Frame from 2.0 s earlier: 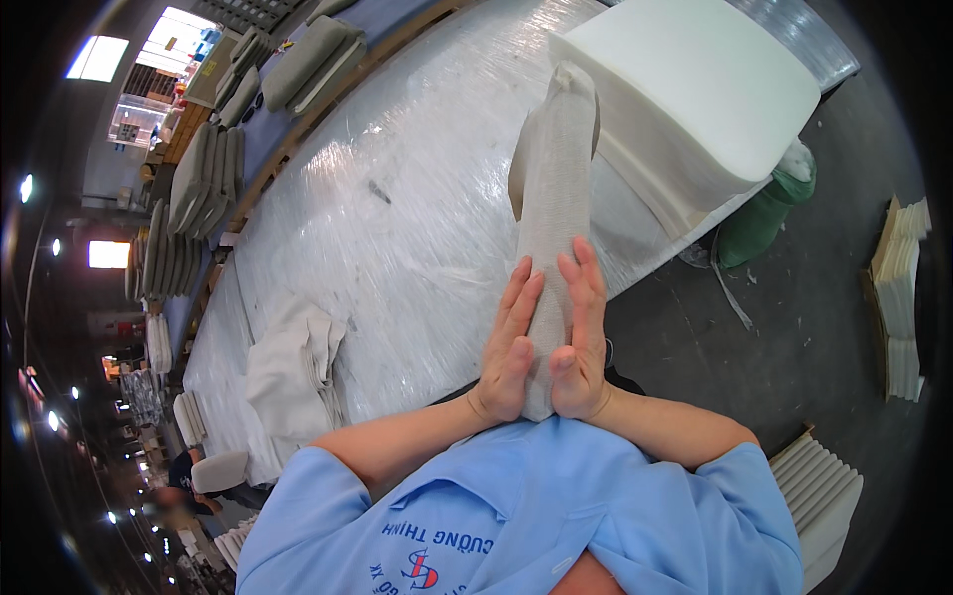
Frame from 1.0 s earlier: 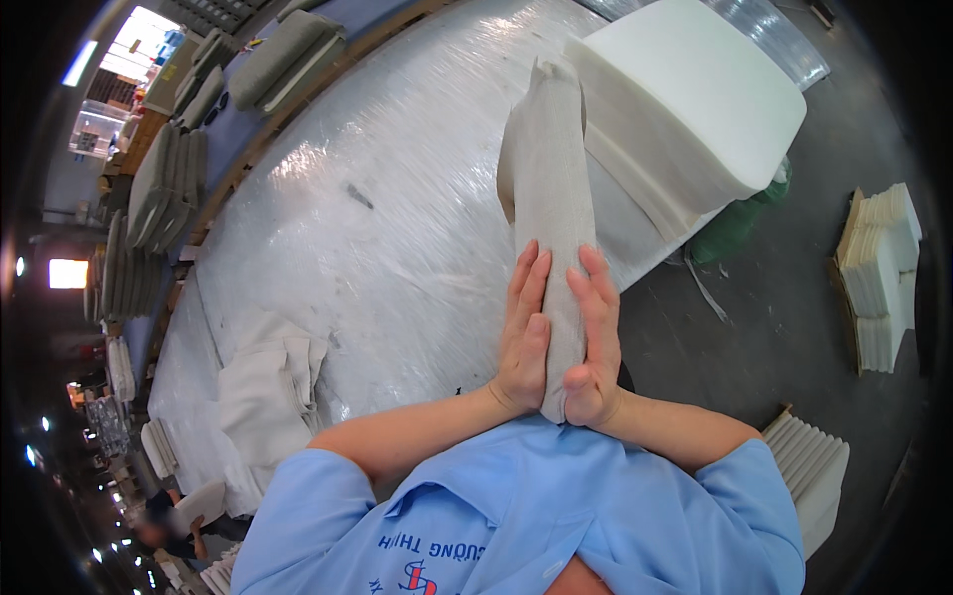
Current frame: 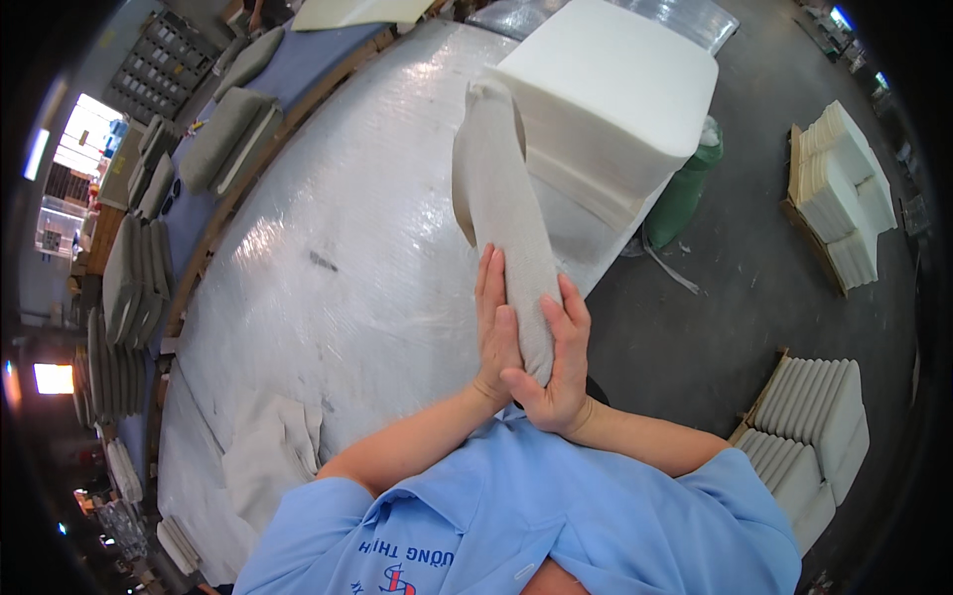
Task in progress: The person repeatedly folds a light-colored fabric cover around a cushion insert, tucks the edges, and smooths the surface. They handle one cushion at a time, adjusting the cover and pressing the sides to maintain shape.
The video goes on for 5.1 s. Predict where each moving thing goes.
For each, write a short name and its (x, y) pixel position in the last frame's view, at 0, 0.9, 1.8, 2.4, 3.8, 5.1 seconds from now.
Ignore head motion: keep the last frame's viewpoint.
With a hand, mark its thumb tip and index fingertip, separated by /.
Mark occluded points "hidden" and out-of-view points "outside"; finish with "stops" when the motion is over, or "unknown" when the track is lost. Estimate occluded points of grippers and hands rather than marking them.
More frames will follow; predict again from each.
cushion in light gray fabric cover: (509, 231) (488, 210) (483, 219) (480, 229) (486, 224) (501, 225)
left hand: (504, 312)/(490, 252) (485, 275)/(476, 223) (440, 189)/(449, 166) (437, 183)/(443, 163) (474, 304)/(474, 255) (470, 156)/(456, 129)
right hand: (512, 369)/(550, 294) (497, 288)/(504, 219) (490, 169)/(489, 138) (459, 174)/(468, 129) (520, 332)/(537, 260) (479, 161)/(490, 119)

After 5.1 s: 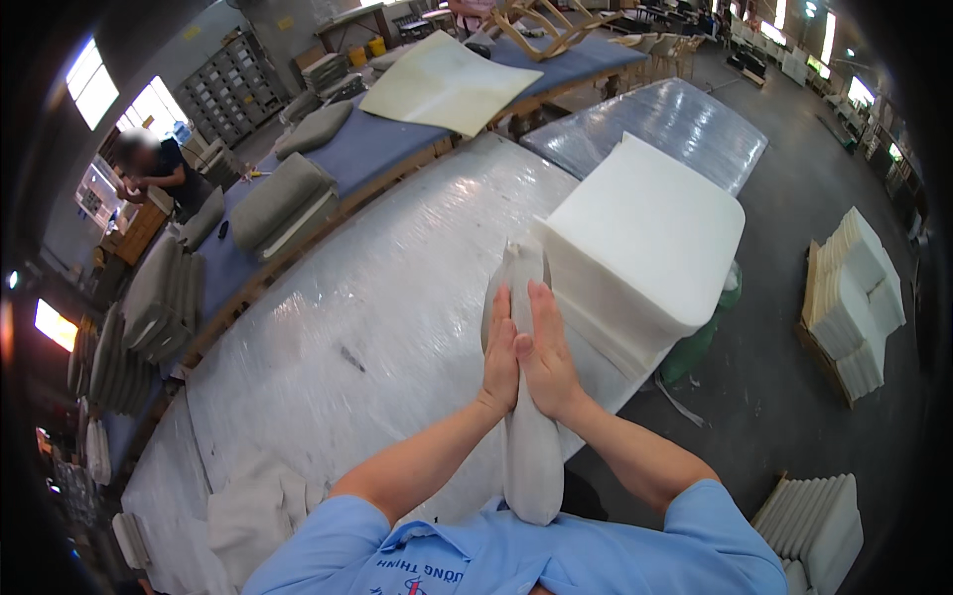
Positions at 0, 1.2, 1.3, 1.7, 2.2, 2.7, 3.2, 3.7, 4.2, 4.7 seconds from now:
cushion in light gray fabric cover: (529, 387) (483, 365) (484, 360) (483, 341) (473, 347) (470, 339) (464, 347) (463, 350) (462, 347) (465, 340)
left hand: (512, 322)/(503, 285) (459, 277)/(474, 292) (460, 274)/(472, 288) (458, 254)/(472, 277) (416, 259)/(447, 280) (453, 294)/(464, 300) (451, 294)/(459, 300) (439, 275)/(455, 290) (441, 271)/(455, 288) (451, 253)/(467, 258)
right hand: (520, 334)/(535, 286) (532, 289)/(525, 297) (526, 297)/(521, 307) (520, 287)/(518, 312) (503, 285)/(489, 313) (504, 291)/(509, 299) (512, 302)/(518, 296) (523, 298)/(518, 306) (503, 316)/(501, 310) (510, 306)/(491, 312)

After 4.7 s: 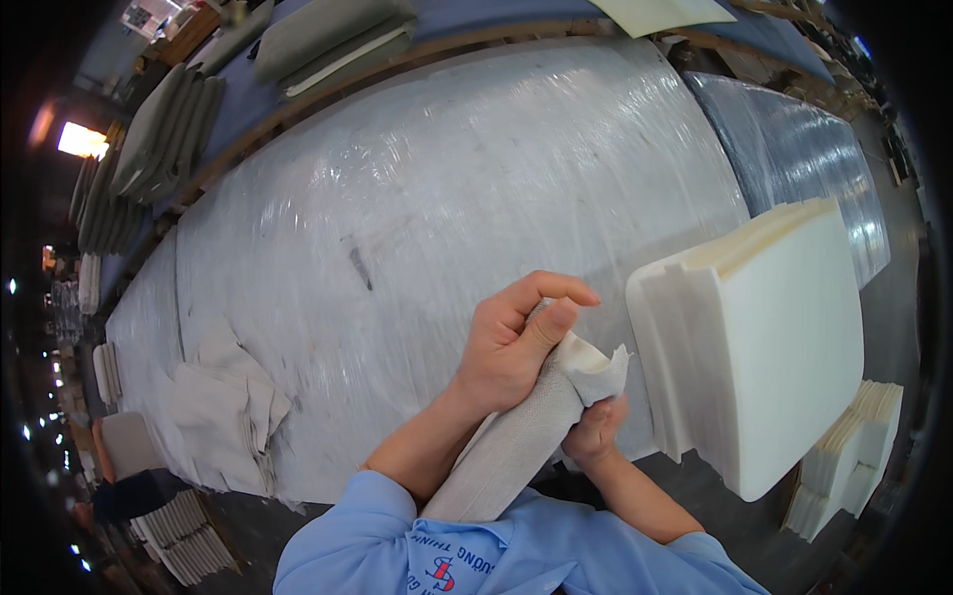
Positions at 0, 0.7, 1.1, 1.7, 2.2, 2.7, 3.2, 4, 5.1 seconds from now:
cushion in light gray fabric cover: (514, 439) (514, 478) (513, 474) (536, 452) (532, 465) (464, 486) (460, 525) (495, 539) (441, 556)
left hand: (565, 299)/(587, 310) (511, 351)/(580, 245) (661, 384)/(643, 243) (642, 330)/(641, 211) (586, 273)/(613, 223) (412, 512)/(435, 444) (466, 564)/(405, 549) (484, 584)/(485, 553) (455, 562)/(402, 558)
right hand: (601, 402)/(568, 353) (614, 458)/(656, 339) (586, 435)/(616, 337) (634, 391)/(652, 286) (624, 387)/(667, 281) (544, 347)/(550, 288) (483, 548)/(414, 532) (512, 578)/(525, 547) (467, 569)/(401, 553)

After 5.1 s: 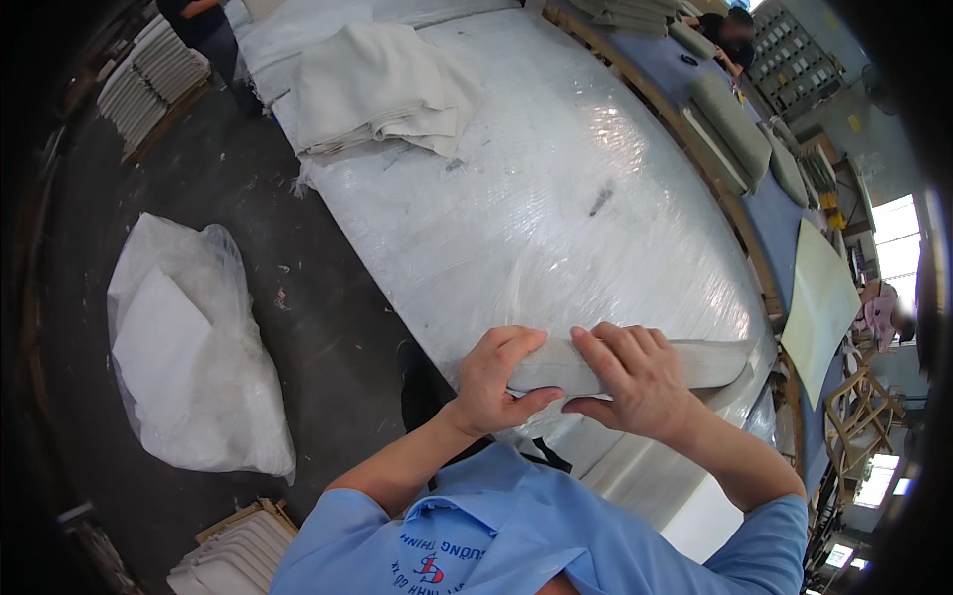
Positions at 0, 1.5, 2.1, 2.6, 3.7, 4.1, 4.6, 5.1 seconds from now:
cushion in light gray fabric cover: (610, 367) (577, 440) (598, 438) (640, 422) (624, 434) (590, 443) (572, 454) (591, 432)
left hand: (559, 388)/(536, 334) (483, 434)/(512, 434) (475, 369)/(499, 380) (580, 452)/(580, 380) (571, 498)/(574, 449) (537, 458)/(541, 433) (500, 379)/(507, 376) (499, 442)/(516, 425)
right hand: (568, 403)/(581, 331) (549, 490)/(542, 454) (599, 462)/(584, 430) (604, 451)/(640, 397) (595, 497)/(613, 473) (580, 481)/(570, 453) (514, 392)/(516, 380) (607, 432)/(595, 399)

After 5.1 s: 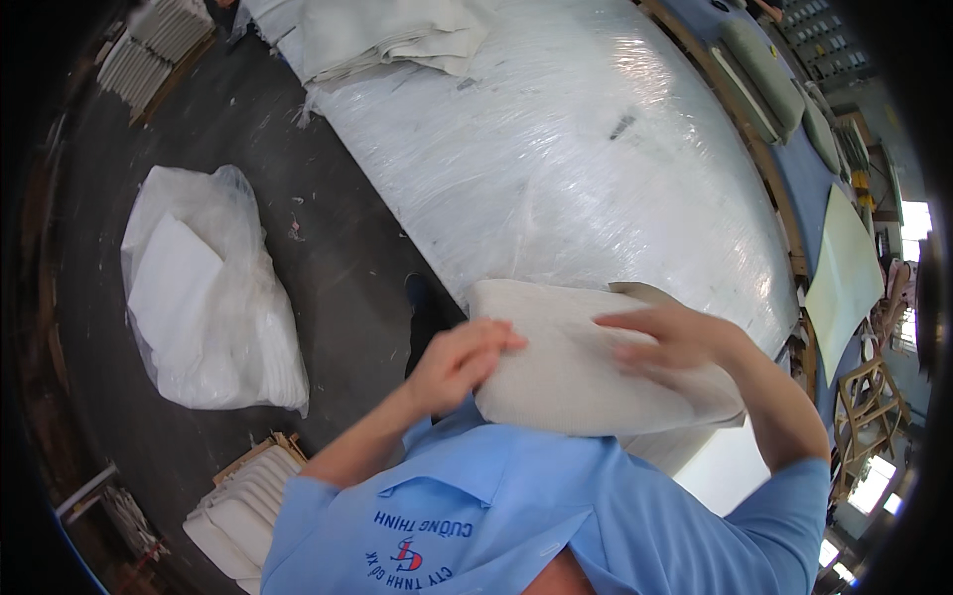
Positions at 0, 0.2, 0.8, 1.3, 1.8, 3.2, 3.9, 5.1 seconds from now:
cushion in light gray fabric cover: (599, 357) (614, 355) (657, 324) (608, 358) (576, 368) (667, 334) (635, 352) (636, 313)
left hand: (495, 359)/(517, 342) (503, 381)/(535, 333) (546, 322)/(528, 276) (488, 352)/(521, 364) (483, 319)/(503, 336) (637, 361)/(620, 329) (624, 315)/(615, 310) (736, 300)/(744, 298)
right hand: (617, 358)/(606, 322) (649, 433)/(655, 357) (547, 346)/(589, 302) (528, 431)/(553, 388) (531, 364)/(516, 342) (644, 363)/(685, 339) (685, 373)/(693, 382) (749, 347)/(733, 347)

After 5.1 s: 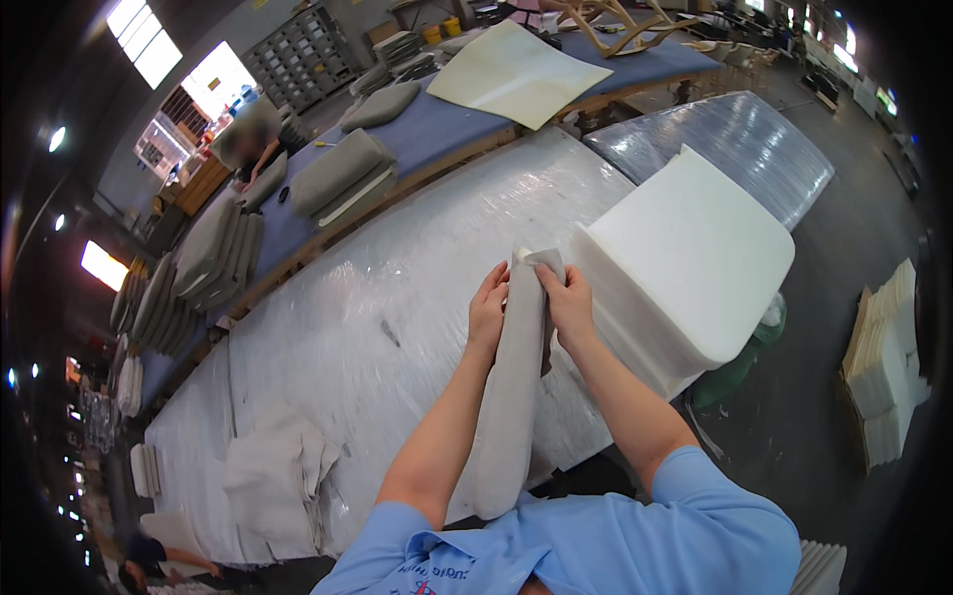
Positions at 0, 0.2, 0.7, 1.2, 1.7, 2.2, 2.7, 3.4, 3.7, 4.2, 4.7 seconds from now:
cushion in light gray fabric cover: (515, 379) (534, 378) (529, 376) (534, 378) (540, 382) (530, 372) (532, 367) (532, 365) stops
left hand: (505, 281)/(509, 261) (527, 279)/(530, 253) (530, 260)/(550, 252) (550, 256)/(559, 262) (562, 248)/(569, 271) (532, 268)/(550, 248) (533, 261)/(542, 252) (556, 233)/(556, 250) (547, 242)/(552, 250) (552, 262)/(550, 265) (548, 242)/(549, 265)
right hand: (544, 262)/(549, 274) (568, 257)/(566, 270) (574, 239)/(567, 258) (567, 233)/(575, 253) (579, 241)/(581, 248) (584, 236)/(582, 259) (569, 272)/(575, 275) (566, 263)/(561, 269) (592, 262)/(591, 267) (588, 252)/(580, 269) (575, 240)/(579, 254)

